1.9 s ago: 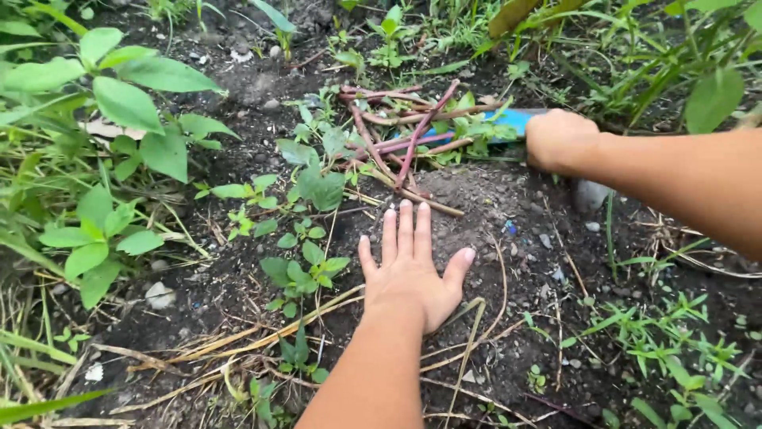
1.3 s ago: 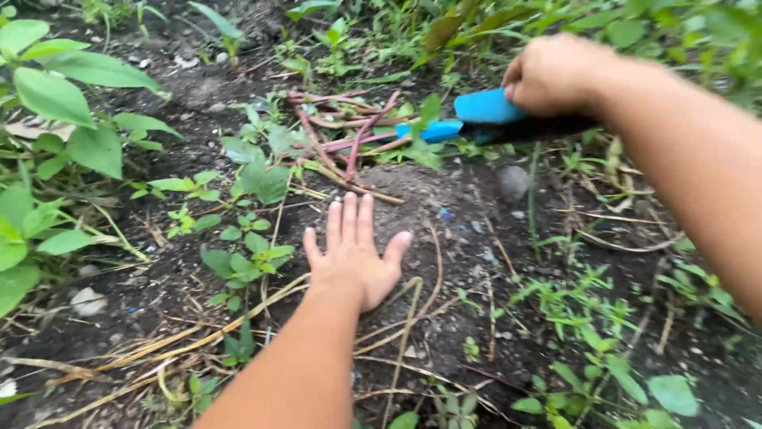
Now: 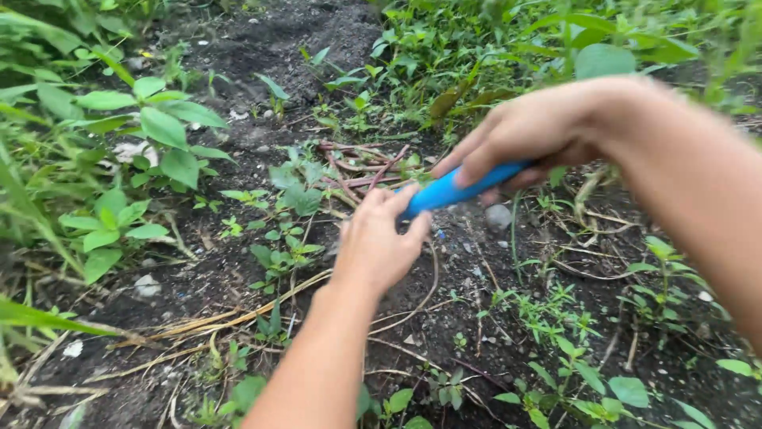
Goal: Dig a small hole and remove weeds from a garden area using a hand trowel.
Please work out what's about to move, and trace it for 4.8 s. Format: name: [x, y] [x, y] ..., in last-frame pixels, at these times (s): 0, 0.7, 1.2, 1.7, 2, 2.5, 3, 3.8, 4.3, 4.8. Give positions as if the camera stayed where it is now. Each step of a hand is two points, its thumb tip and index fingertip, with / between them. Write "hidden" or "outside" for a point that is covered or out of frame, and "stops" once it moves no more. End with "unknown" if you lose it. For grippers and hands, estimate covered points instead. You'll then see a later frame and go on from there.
blue hand trowel: [446, 191] [410, 211] [433, 205] [430, 218] [457, 218] [529, 197] [547, 194] [550, 207] [576, 195] [529, 233]
bunch of leafy weeds and dry stems: [288, 260] [297, 270] [294, 258] [295, 268] [292, 268] [306, 274] [309, 269] [322, 286] [292, 294] [305, 284]
left hand: [425, 217]/[412, 188] [327, 242]/[340, 218] [343, 234]/[334, 231] [355, 256]/[352, 250] [357, 258]/[355, 255] [380, 258]/[367, 271] [408, 252]/[409, 219] [419, 275]/[397, 276] [380, 282]/[363, 282] [452, 277]/[430, 229]
right hand: [468, 182]/[446, 181] [451, 198]/[437, 193] [452, 189]/[463, 192] [456, 205]/[450, 204] [498, 200]/[489, 196] [588, 176]/[564, 166] [602, 181]/[586, 169] [601, 180]/[587, 181] [643, 178]/[621, 165] [563, 229]/[550, 218]

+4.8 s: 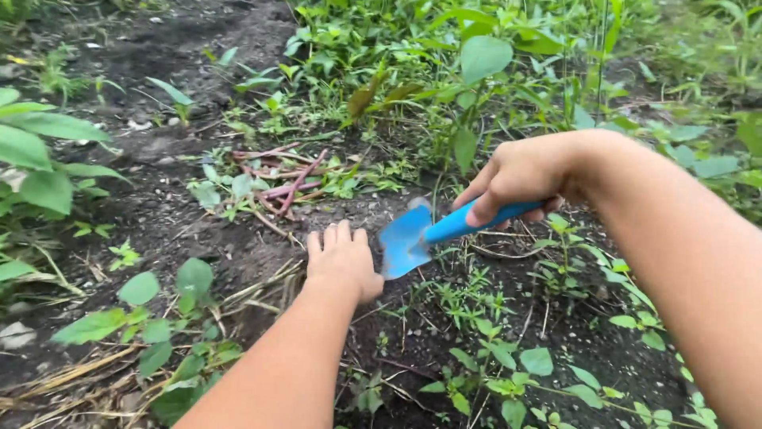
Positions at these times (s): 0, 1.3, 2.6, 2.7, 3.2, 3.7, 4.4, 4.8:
blue hand trowel: [443, 230] [444, 204] [393, 213] [388, 214] [382, 220] [346, 224] [359, 210] [278, 226]
bunch of leafy weeds and dry stems: [220, 310] [231, 300] [216, 341] [234, 339] [240, 336] [222, 336] [79, 321] [81, 308]
left hand: [380, 280]/[356, 235] [382, 265]/[369, 257] [281, 298]/[263, 283] [307, 300]/[241, 236] [293, 341]/[218, 275] [257, 386]/[236, 336] [29, 378]/[73, 359] [38, 350]/[56, 338]
right hand: [471, 223]/[461, 214] [461, 195]/[485, 200] [421, 207]/[410, 191] [417, 213]/[404, 201] [412, 219]/[399, 215] [372, 221]/[387, 209] [384, 199]/[383, 191] [300, 220]/[311, 232]

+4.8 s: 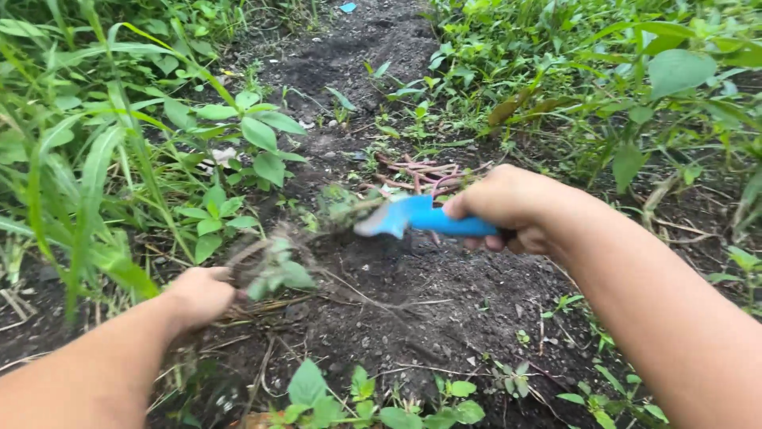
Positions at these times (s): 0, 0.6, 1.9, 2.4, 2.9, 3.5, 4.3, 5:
blue hand trowel: [426, 218] [438, 195] [523, 264] [568, 180] [522, 252] [501, 261] [487, 270] [527, 261]
bunch of leafy weeds and dry stems: [268, 265] [107, 238] [188, 233] [188, 233] [188, 233] hidden hidden hidden
clump of grassy weeds with roots: [357, 403] [357, 403] [357, 403] [357, 403] [410, 396] [397, 367] [406, 390] [368, 413]
left hand: [231, 292]/[239, 286] [144, 252]/[122, 252] [430, 314]/[374, 281] [420, 240]/[423, 228] [412, 355]/[389, 344] [405, 381]/[396, 359] [386, 351]/[364, 338] [385, 371]/[371, 357]
right hand: [447, 215]/[454, 227] [459, 192]/[459, 205] [559, 266]/[561, 269] [635, 168]/[608, 152] [563, 244]/[541, 236] [533, 253]/[521, 239] [521, 265]/[494, 262] [568, 237]/[534, 236]

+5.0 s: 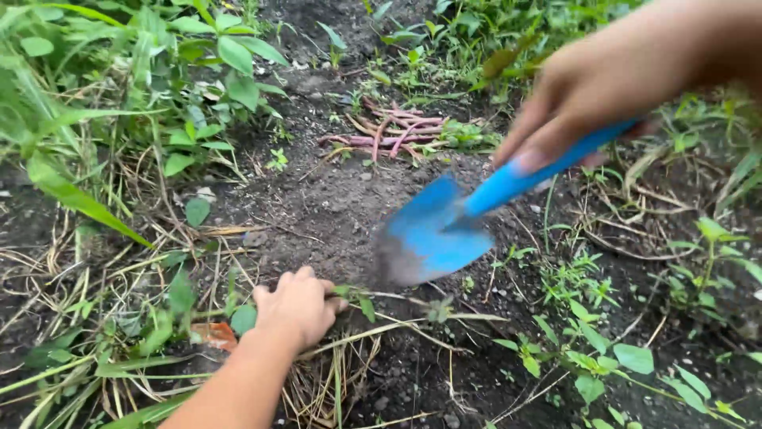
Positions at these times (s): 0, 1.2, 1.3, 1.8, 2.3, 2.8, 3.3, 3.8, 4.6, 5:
blue hand trowel: [482, 200] [542, 177] [521, 181] [518, 195] [532, 184] [464, 236] [438, 260] [434, 262] [439, 207] [448, 211]
clump of grassy weeds with roots: [298, 334] [252, 326] [252, 326] [304, 319] [252, 344] [286, 358] [286, 347] [302, 328] [270, 307] [320, 321]
left hand: [342, 307]/[333, 294] [386, 245]/[375, 225] [419, 260]/[394, 229] [411, 222]/[407, 236] [195, 293]/[216, 316] [302, 273]/[282, 237] [352, 327]/[323, 307] [336, 309]/[327, 307] [295, 270]/[246, 248] [342, 277]/[312, 261]
right hand: [524, 174]/[495, 176] [588, 158]/[572, 149] [536, 164]/[548, 170] [535, 187]/[536, 189] [567, 160]/[557, 162] [482, 227]/[471, 221] [450, 249]/[445, 240] [442, 248]/[437, 246] [475, 182]/[470, 186] [471, 193]/[481, 194]

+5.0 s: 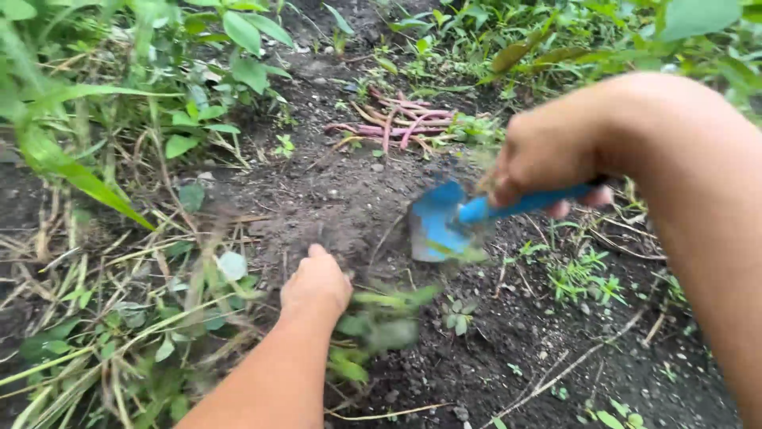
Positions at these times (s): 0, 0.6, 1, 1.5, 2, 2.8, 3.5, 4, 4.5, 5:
blue hand trowel: [473, 211] [483, 205] [517, 164] [487, 208] [491, 206] [475, 208] [468, 207] [481, 208] stops
clump of grassy weeds with roots: [333, 316] [273, 280] [323, 228] [379, 242] [317, 218] [302, 264] [293, 215] [331, 219] [366, 229] [391, 215]
left hand: [349, 273]/[317, 255] [261, 230]/[251, 237] [319, 143]/[299, 144] [394, 304]/[369, 222] [293, 240]/[294, 216] [350, 303]/[260, 261] [296, 215]/[285, 215] [350, 213]/[308, 143] [365, 264]/[356, 227] [370, 285]/[387, 204]
right hand: [501, 194]/[506, 196] [515, 183]/[501, 185] [565, 143]/[548, 143] [508, 197]/[494, 195] [512, 194]/[496, 196] [486, 200]/[473, 195] [480, 195]/[465, 192] [497, 200]/[482, 195] [504, 197]/[486, 197] [506, 200]/[491, 201]

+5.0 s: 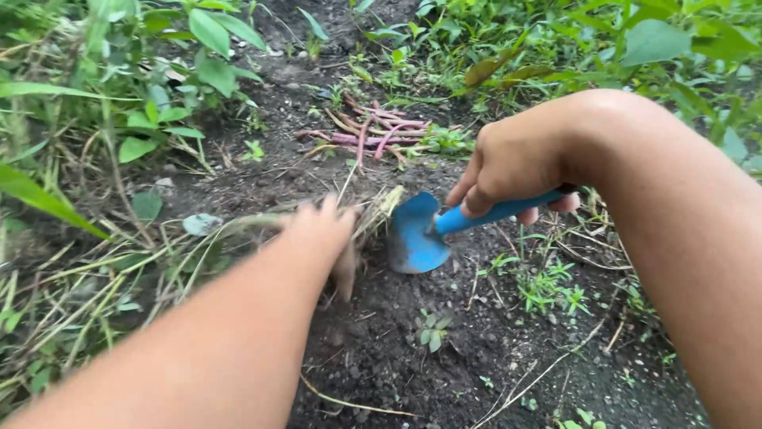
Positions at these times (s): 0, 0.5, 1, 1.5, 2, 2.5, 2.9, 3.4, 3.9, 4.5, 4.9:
blue hand trowel: [450, 222] [454, 220] [453, 227] [455, 226] [442, 227] [361, 255] [358, 252] [351, 238] [380, 243] [468, 265] [540, 203]
clump of grassy weeds with roots: [357, 226] [340, 230] [349, 250] [352, 250] [247, 238] [187, 262] [203, 261] [41, 180] [39, 250] stops
left hand: [338, 295]/[356, 213] [331, 279]/[330, 232] [336, 289]/[348, 230] [323, 291]/[339, 257] [267, 269]/[244, 254] [233, 297]/[131, 237] [201, 315]/[179, 307] [19, 213]/outside [317, 332]/[296, 278] [346, 330]/[308, 287] [340, 280]/[330, 283]
right hand: [471, 213]/[457, 213] [473, 214]/[458, 214] [470, 217]/[455, 211] [466, 221]/[457, 218] [450, 225]/[444, 215] [375, 259]/[362, 252] [370, 258]/[357, 247] [363, 235]/[353, 228] [396, 244]/[385, 232] [488, 255]/[483, 254] [603, 191]/[581, 179]

